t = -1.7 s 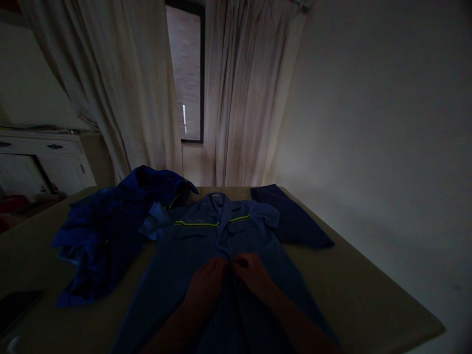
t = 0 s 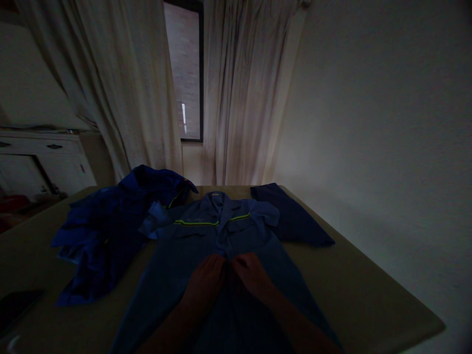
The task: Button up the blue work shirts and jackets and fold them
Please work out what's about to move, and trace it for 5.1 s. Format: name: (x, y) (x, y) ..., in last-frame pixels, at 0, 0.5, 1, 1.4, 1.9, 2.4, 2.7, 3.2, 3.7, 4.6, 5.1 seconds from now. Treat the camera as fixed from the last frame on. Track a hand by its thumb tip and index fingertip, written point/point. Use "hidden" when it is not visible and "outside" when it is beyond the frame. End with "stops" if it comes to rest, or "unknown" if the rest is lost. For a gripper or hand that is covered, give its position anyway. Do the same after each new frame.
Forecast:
left hand: (219, 269)/(225, 273) (222, 267)/(226, 271) (225, 267)/(225, 264) (222, 269)/(223, 261) (220, 270)/(222, 263) (223, 269)/(223, 272) (220, 268)/(218, 274) (218, 267)/(216, 265) (218, 270)/(222, 272) stops
right hand: (229, 260)/(229, 277) (230, 270)/(228, 270) (230, 270)/(227, 271) (231, 272)/(226, 270) (230, 272)/(226, 272) (229, 273)/(227, 271) (229, 274)/(226, 272) (227, 274)/(225, 272) (228, 274)/(225, 271) (229, 268)/(225, 269) (232, 269)/(225, 269)

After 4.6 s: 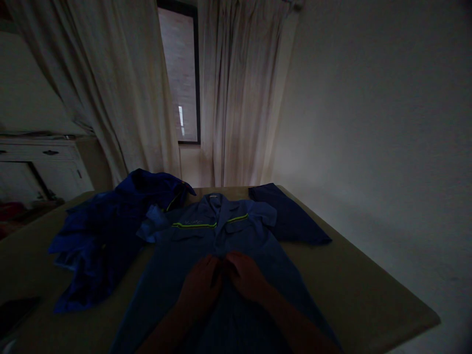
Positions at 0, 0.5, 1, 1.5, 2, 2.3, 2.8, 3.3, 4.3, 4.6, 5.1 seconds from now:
blue short-sleeved work shirt with yellow stripe: (222, 263) (221, 263) (221, 263) (222, 261) (218, 245) stops
left hand: (218, 272)/(223, 271) (221, 273)/(222, 275) (218, 273)/(219, 274) (222, 267)/(224, 253) (214, 240)/(220, 234) (213, 247)/(216, 246) (221, 277)/(222, 280) (221, 276)/(223, 281) (217, 274)/(220, 274) (215, 271)/(218, 274) (217, 268)/(219, 270)
right hand: (227, 269)/(224, 271) (230, 270)/(223, 270) (225, 270)/(224, 268) (227, 252)/(225, 258) (221, 233)/(221, 236) (228, 271)/(229, 270) (229, 266)/(223, 257) (226, 271)/(218, 259) (223, 276)/(213, 261) (222, 274)/(212, 261) (225, 270)/(215, 260)

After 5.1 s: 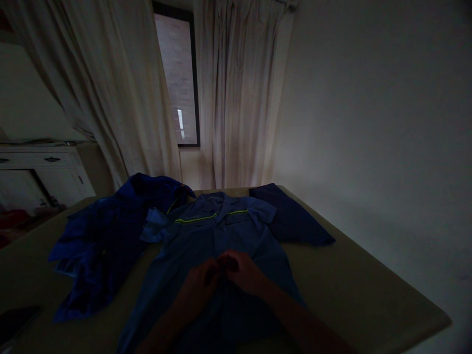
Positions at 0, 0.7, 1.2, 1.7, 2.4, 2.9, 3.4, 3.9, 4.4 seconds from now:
left hand: (218, 272)/(220, 273) (218, 271)/(219, 273) (217, 275)/(215, 270) (216, 275)/(213, 268) (214, 264)/(219, 265) (225, 300)/(221, 293) (212, 286)/(218, 299) (197, 285)/(205, 295) (229, 309)/(237, 272)
right hand: (226, 274)/(216, 264) (224, 275)/(220, 273) (221, 276)/(219, 276) (222, 275)/(217, 274) (215, 284)/(224, 273) (233, 269)/(224, 264) (226, 263)/(223, 263) (223, 263)/(223, 263) (235, 250)/(231, 248)

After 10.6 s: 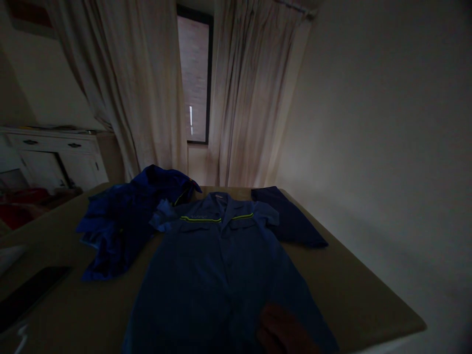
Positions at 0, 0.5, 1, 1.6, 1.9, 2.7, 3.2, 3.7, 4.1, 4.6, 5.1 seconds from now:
blue short-sleeved work shirt with yellow stripe: (226, 266) (223, 258) (221, 244) (220, 242) (218, 236) (218, 241) (217, 242) (221, 237) (220, 242) stops
right hand: (259, 337)/(258, 341) (240, 244)/(236, 239) (234, 200)/(229, 196) (228, 197)/(228, 196) (222, 198)/(225, 198) (204, 214)/(204, 207) (180, 226)/(183, 213) (212, 195)/(200, 201) (199, 213)/(200, 204) (200, 214)/(202, 205) (207, 213)/(203, 206)

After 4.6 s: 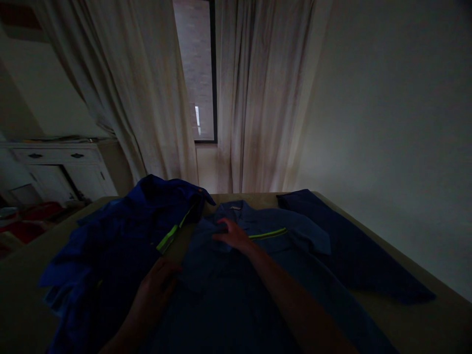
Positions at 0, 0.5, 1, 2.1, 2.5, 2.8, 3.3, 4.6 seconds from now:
left hand: (175, 275)/(182, 273) (173, 277)/(180, 279) (175, 283)/(190, 272) (272, 248)/(274, 239) (255, 228)/(257, 226) (272, 252)/(271, 234) (261, 237)/(263, 244) (253, 236)/(253, 229)
right hand: (214, 238)/(216, 223) (225, 236)/(218, 225) (216, 243)/(209, 238) (300, 208)/(298, 214) (274, 238)/(275, 229) (287, 254)/(279, 235) (304, 243)/(284, 230) (264, 243)/(258, 234)

